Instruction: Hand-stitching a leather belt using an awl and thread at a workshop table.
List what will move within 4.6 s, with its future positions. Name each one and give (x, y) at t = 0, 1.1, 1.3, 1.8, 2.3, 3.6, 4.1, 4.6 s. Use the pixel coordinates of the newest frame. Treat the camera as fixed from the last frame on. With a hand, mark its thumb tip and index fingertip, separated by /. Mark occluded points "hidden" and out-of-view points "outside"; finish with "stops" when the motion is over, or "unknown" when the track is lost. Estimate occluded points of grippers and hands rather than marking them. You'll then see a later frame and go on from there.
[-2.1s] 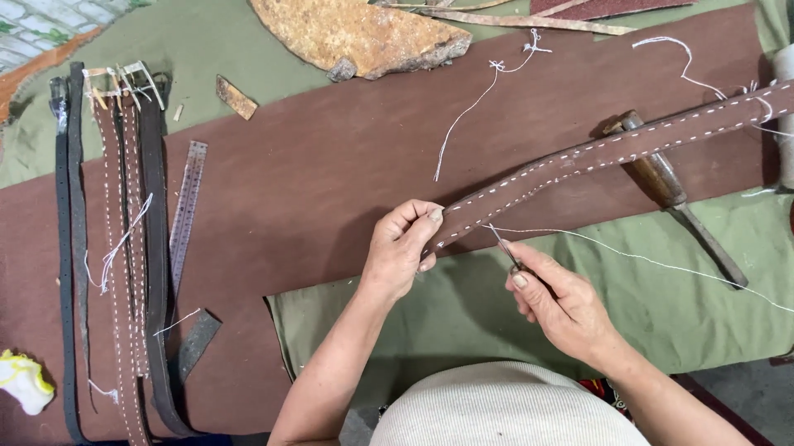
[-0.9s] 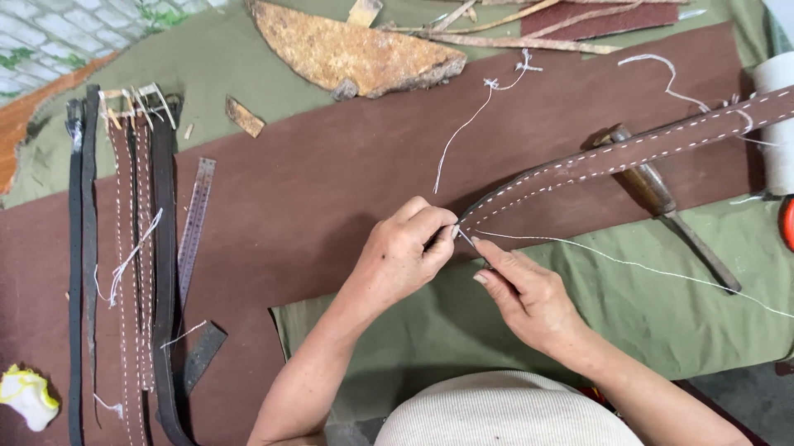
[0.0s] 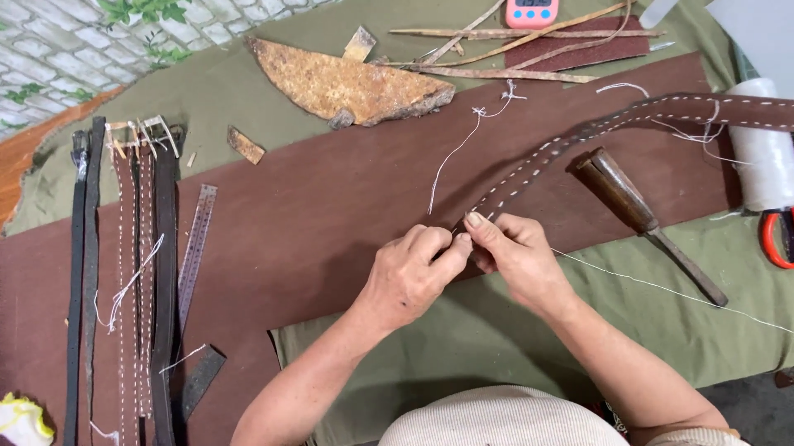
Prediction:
brown leather belt with white stitching: (633, 114) (622, 158) (618, 172) (623, 184) (640, 170) (643, 171) (655, 174) (685, 180)
left hand: (452, 241)/(460, 244) (461, 241)/(466, 245) (464, 241)/(469, 247) (467, 242)/(472, 246) (480, 247)/(479, 245) stops
right hand: (470, 215)/(474, 249) (486, 236)/(475, 259) (493, 236)/(479, 261) (498, 242)/(484, 263) (506, 222)/(496, 251) (501, 224)/(492, 258) (503, 220)/(494, 251) (518, 190)/(491, 183)

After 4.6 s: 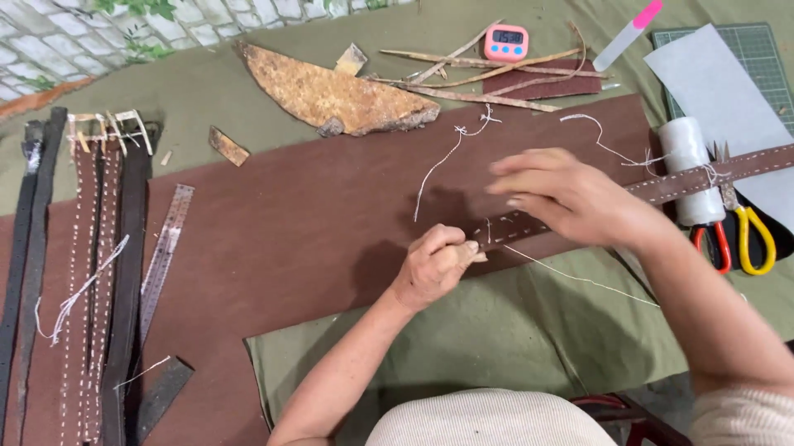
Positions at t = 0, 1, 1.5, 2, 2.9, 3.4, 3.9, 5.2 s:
brown leather belt with white stitching: (648, 193) (616, 209) (665, 193) (624, 201) (610, 201) (669, 184) (577, 197) (595, 178)
long white stitching thread: (595, 284) (595, 284) (692, 318) (646, 309) (659, 332) (597, 292) (597, 290) (564, 280)
left hand: (475, 250)/(473, 249) (480, 253)/(478, 254) (482, 253)/(479, 250) (481, 249)/(469, 251) (481, 247)/(474, 243) (470, 240)/(462, 236) (462, 237)/(461, 235) (442, 219)/(436, 225)
right hand: (512, 197)/(489, 190) (503, 229)/(477, 223) (484, 214)/(495, 212) (473, 232)/(491, 227) (516, 251)/(518, 243) (501, 213)/(524, 218) (457, 195)/(466, 196) (466, 268)/(477, 259)

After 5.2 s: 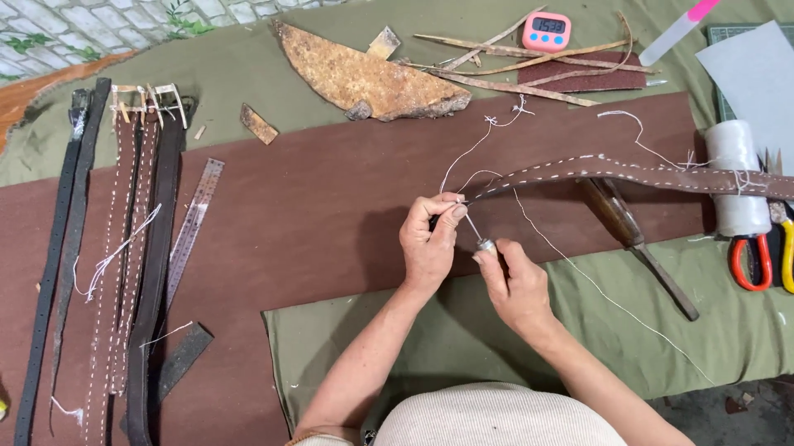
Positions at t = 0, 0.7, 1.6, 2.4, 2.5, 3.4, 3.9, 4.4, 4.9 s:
brown leather belt with white stitching: (627, 172) (624, 183) (623, 194) (597, 170) (597, 167) (595, 160) (592, 164) (589, 161) (592, 155)
awl with light wooden handle: (488, 249) (496, 269) (498, 262) (526, 262) (517, 245) (506, 233) (535, 234) (513, 230) (520, 229)
left hand: (462, 205)/(455, 211) (461, 207)/(456, 213) (465, 217)/(461, 222) (438, 209)/(439, 217) (442, 212)/(443, 219) (458, 225)/(458, 235) (455, 224)/(454, 233) (460, 227)/(457, 236) (465, 229)/(461, 237)
right hand: (482, 258)/(494, 250) (501, 245)/(481, 273) (487, 267)/(497, 261) (497, 264)/(504, 260) (484, 246)/(493, 233) (476, 233)/(483, 223) (507, 229)/(505, 229) (478, 229)/(480, 227) (490, 241)/(497, 239)

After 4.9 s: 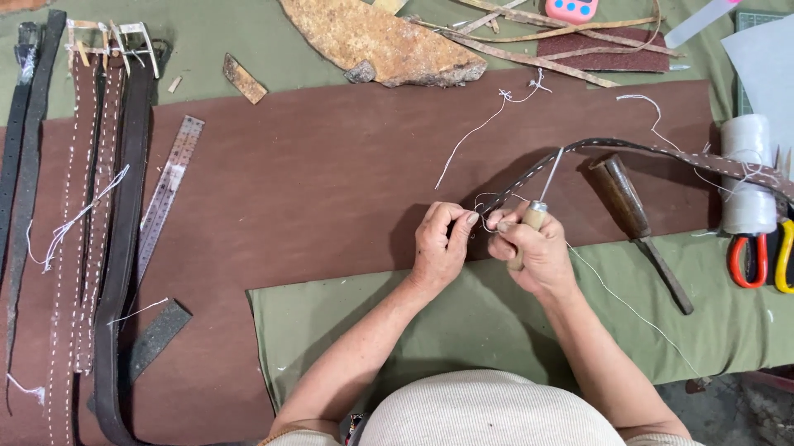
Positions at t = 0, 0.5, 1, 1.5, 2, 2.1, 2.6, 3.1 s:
brown leather belt with white stitching: (620, 144) (621, 152) (618, 151) (618, 152) (612, 153) (616, 157) (659, 161) (647, 158)
awl with light wooden handle: (532, 218) (542, 221) (545, 240) (517, 228) (707, 364) (739, 352) outside (656, 206)
long white stitching thread: (595, 276) (602, 283) (606, 288) (597, 277) (565, 287) (602, 298) (640, 280) (589, 259)
left hand: (473, 214)/(467, 222) (471, 214)/(467, 220) (470, 213)/(466, 219) (470, 212)/(466, 219) (463, 212)/(460, 220) (462, 213)/(459, 221) (467, 213)/(462, 223) (458, 196)/(448, 211)
right hand: (498, 228)/(507, 227) (505, 232)/(514, 213) (506, 242)/(523, 216) (490, 237)/(492, 234) (659, 383)/(665, 382) (763, 430)/(776, 424) (741, 294)/(758, 273) (641, 220)/(659, 183)

